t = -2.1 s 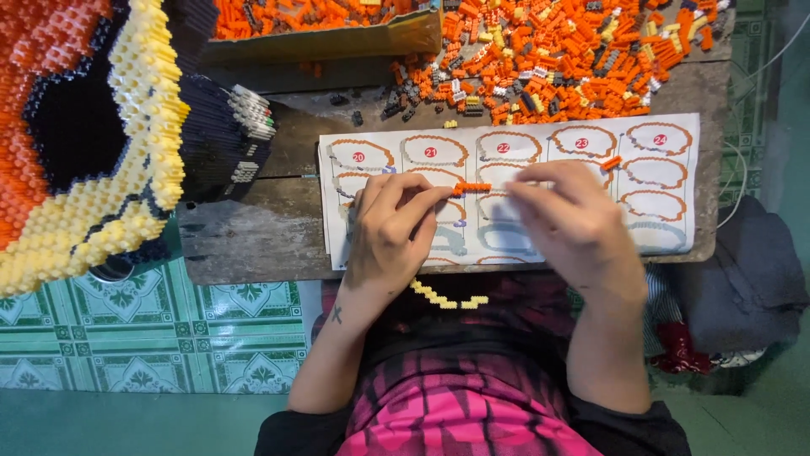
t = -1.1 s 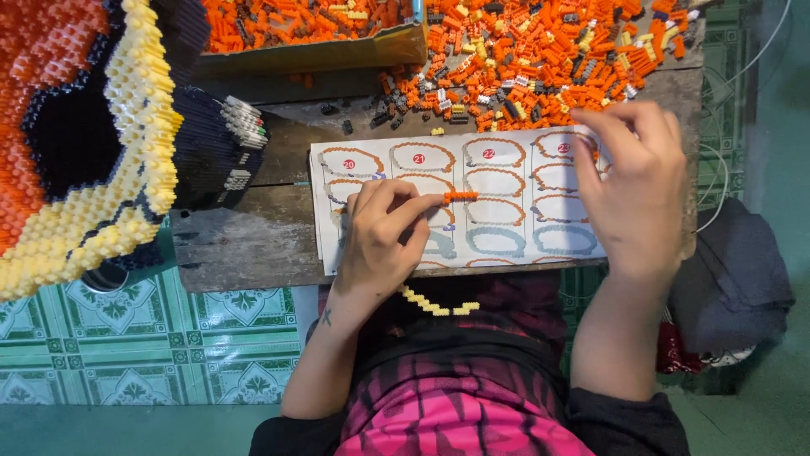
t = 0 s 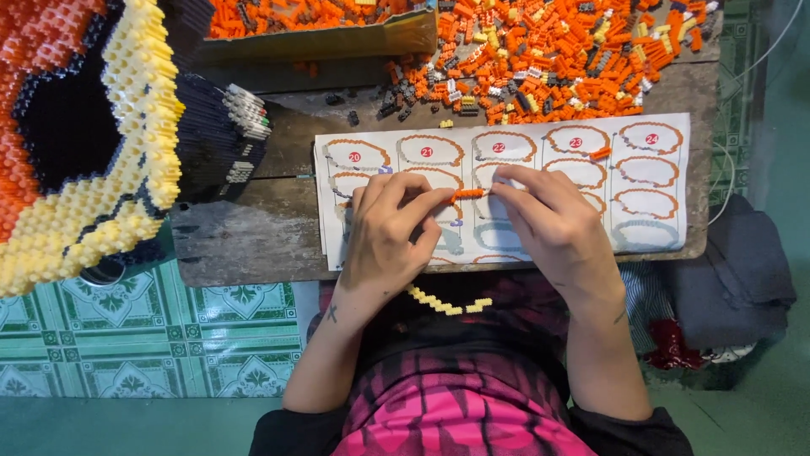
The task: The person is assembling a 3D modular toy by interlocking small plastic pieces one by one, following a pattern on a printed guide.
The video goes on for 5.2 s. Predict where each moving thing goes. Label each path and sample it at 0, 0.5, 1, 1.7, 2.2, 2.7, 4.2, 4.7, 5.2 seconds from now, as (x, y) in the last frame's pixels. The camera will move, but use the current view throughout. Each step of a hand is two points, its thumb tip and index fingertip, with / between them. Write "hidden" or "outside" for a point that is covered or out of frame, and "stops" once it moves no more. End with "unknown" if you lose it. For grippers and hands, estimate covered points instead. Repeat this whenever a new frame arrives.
curved chain of orange and yellow bricks: (461, 194) (462, 194) (461, 195) (461, 194) (461, 191) (446, 182) (453, 181) (423, 184) (417, 186)
long orange brick: (600, 153) (600, 153) (600, 153) (600, 153) (563, 170) (528, 185) (474, 188) stops
left hand: (429, 214)/(450, 196) (428, 214)/(451, 197) (430, 214)/(451, 196) (427, 214)/(451, 195) (431, 211)/(449, 188) (411, 201)/(436, 180) (451, 219)/(454, 158) (380, 209)/(388, 164) (331, 202)/(362, 195)
right hand: (507, 185)/(492, 186) (493, 192)/(487, 199) (491, 193)/(485, 202) (532, 181)/(521, 183) (583, 166)/(584, 156) (514, 186)/(507, 187) (493, 186)/(481, 192) (509, 188)/(499, 187) (528, 185)/(520, 185)

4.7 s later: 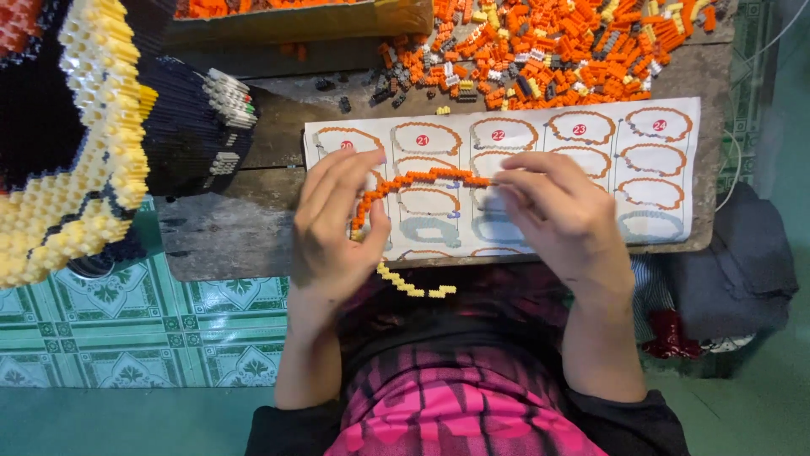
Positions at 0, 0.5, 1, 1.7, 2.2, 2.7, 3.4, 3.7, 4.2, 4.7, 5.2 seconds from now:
left hand: (373, 202)/(381, 155) (322, 195)/(354, 188) (370, 201)/(378, 188) (367, 198)/(364, 191) (462, 449)/(522, 443) unknown
right hand: (507, 180)/(497, 178) (527, 176)/(519, 176) (525, 176)/(516, 179) (521, 178)/(516, 178) (513, 187)/(516, 166) (513, 196)/(485, 171) (505, 195)/(494, 171) (504, 193)/(494, 170) (510, 196)/(491, 164) (505, 192)/(491, 163) (505, 191)/(488, 163)

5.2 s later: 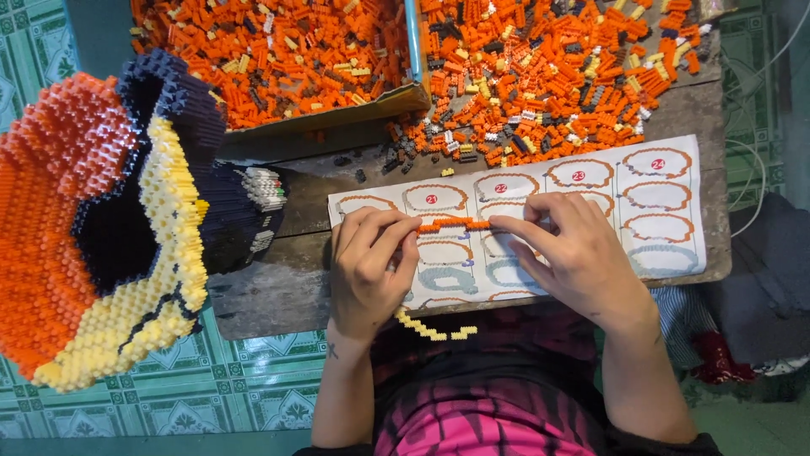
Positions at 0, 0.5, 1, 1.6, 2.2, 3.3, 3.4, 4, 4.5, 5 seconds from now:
left hand: (409, 231)/(416, 223) (421, 242)/(429, 225) (421, 241)/(428, 230) (421, 238)/(427, 226) (422, 235)/(428, 224) (466, 258)/(479, 234) stops
right hand: (514, 239)/(494, 217) (509, 194)/(515, 188) (488, 138)/(485, 141) (530, 213)/(527, 213) (510, 215)/(504, 221) (494, 229)/(491, 229) (493, 230)/(492, 228) (496, 226)/(493, 229) (498, 227)/(495, 232) (496, 227)/(488, 229)

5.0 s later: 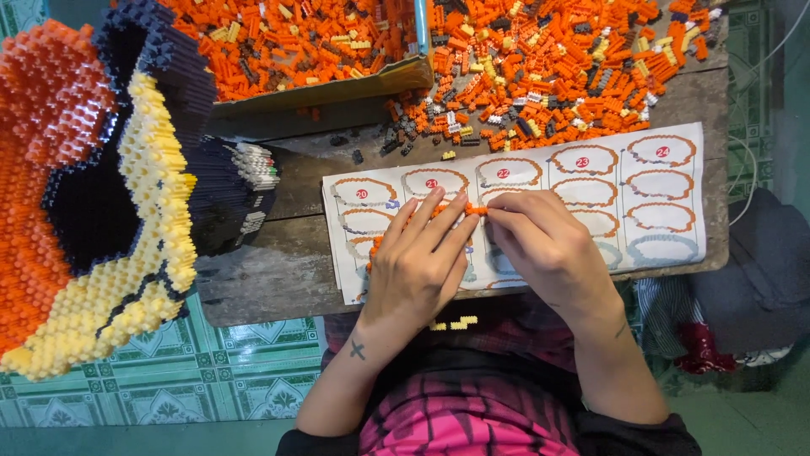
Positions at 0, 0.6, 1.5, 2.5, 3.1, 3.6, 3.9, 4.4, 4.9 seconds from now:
curved chain of orange and yellow bricks: (440, 209) (452, 208) (420, 216) (458, 207) (436, 211) (426, 215) (428, 213) stops
left hand: (464, 242)/(477, 218) (437, 206)/(451, 186) (359, 161)/(351, 137) (525, 49)/(537, 56) (562, 38)/(571, 31) outside outside outside (544, 21)/(542, 24)

